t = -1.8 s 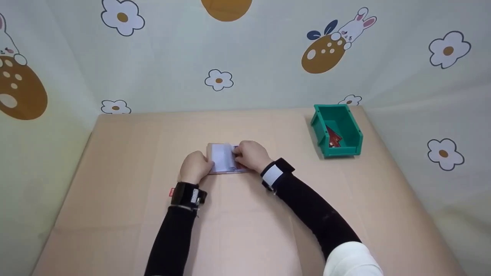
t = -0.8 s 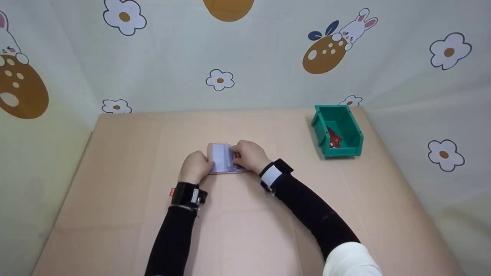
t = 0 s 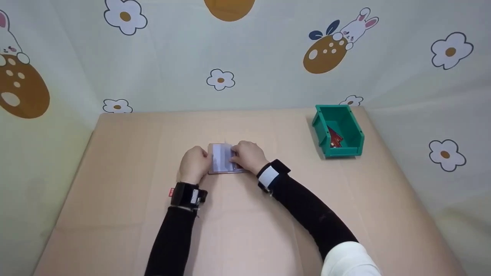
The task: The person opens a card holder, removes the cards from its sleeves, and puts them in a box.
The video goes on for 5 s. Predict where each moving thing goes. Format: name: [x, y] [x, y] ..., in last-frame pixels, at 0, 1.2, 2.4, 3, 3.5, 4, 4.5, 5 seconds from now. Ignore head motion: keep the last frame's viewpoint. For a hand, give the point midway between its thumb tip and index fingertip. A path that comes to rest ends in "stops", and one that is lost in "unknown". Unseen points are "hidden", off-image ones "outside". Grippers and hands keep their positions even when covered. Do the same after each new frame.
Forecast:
red card with black stripe: [243, 158] [243, 158] [243, 158] [243, 158] [243, 158] [243, 157] [243, 158] [232, 156]
left hand: [206, 159] [208, 164] [207, 164] [228, 162] [230, 165] [231, 165] [232, 166] [219, 162]
right hand: [229, 160] [240, 149] [246, 153] stops

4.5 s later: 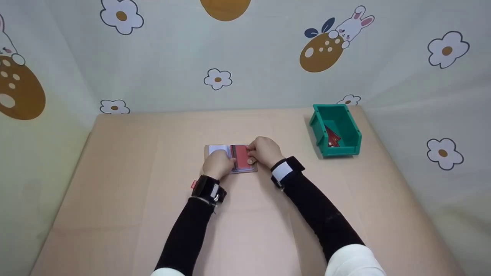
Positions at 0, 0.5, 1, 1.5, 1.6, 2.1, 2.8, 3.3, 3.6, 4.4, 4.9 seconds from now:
red card with black stripe: [240, 156] [229, 155] [223, 148] [231, 141] [232, 141] [237, 140] [242, 141] [254, 138] [264, 135] [335, 120] [332, 133]
left hand: [229, 165] [217, 161] [211, 157] [220, 150] [221, 149] [225, 149] [225, 150] [206, 161] [204, 167] stops
right hand: [244, 154] [244, 153] [244, 152] [247, 150] [248, 149] [246, 142] [248, 142] [259, 140] [268, 137] [341, 119] [345, 122]

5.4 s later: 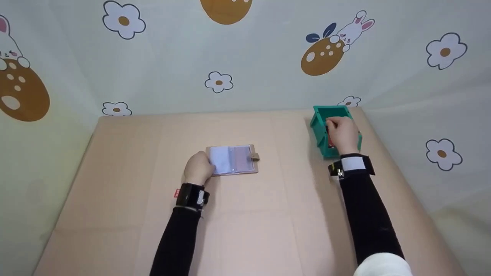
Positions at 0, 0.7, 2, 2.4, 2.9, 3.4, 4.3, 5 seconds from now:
right hand: [325, 122] [263, 147] [245, 152] [245, 153] [236, 157] [230, 159] stops

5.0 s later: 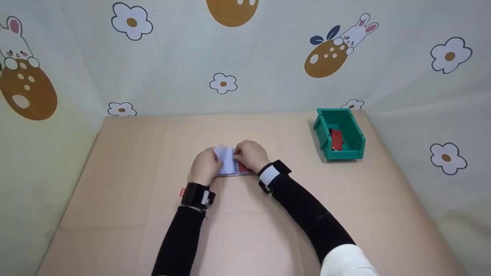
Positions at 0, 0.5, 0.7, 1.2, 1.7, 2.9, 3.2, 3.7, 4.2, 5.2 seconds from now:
red card with black stripe: [243, 166] [243, 166] [243, 166] [243, 166] [243, 166] [243, 166] [247, 159] [248, 160] [246, 160] [232, 154]
left hand: [215, 164] [211, 166] [211, 164] [211, 165] [210, 164] [232, 167] [233, 167] [235, 168] [232, 168] [218, 162]
right hand: [232, 158] [231, 159] [233, 157] [251, 150] stops

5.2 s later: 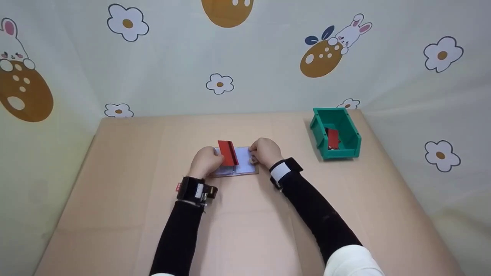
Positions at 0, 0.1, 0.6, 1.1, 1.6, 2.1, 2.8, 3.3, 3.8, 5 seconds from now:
red card with black stripe: [228, 153] [229, 151] [237, 144] [237, 142] [240, 145] [242, 145] [267, 137] [309, 130] [340, 129] [334, 138]
left hand: [215, 162] [216, 160] [225, 154] [226, 153] [229, 155] [231, 156] [212, 165] stops
right hand: [247, 153] [247, 153] [247, 154] [251, 145] [248, 147] [247, 149] [272, 140] [314, 133] [347, 131] [304, 132]

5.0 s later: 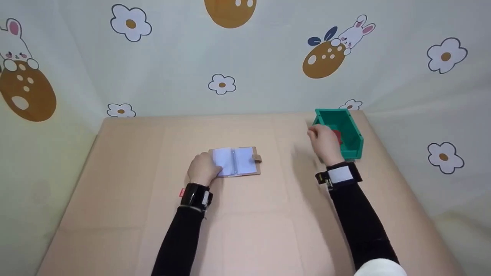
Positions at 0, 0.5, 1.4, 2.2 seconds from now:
right hand: [306, 132] [267, 156] [250, 156] [249, 157]

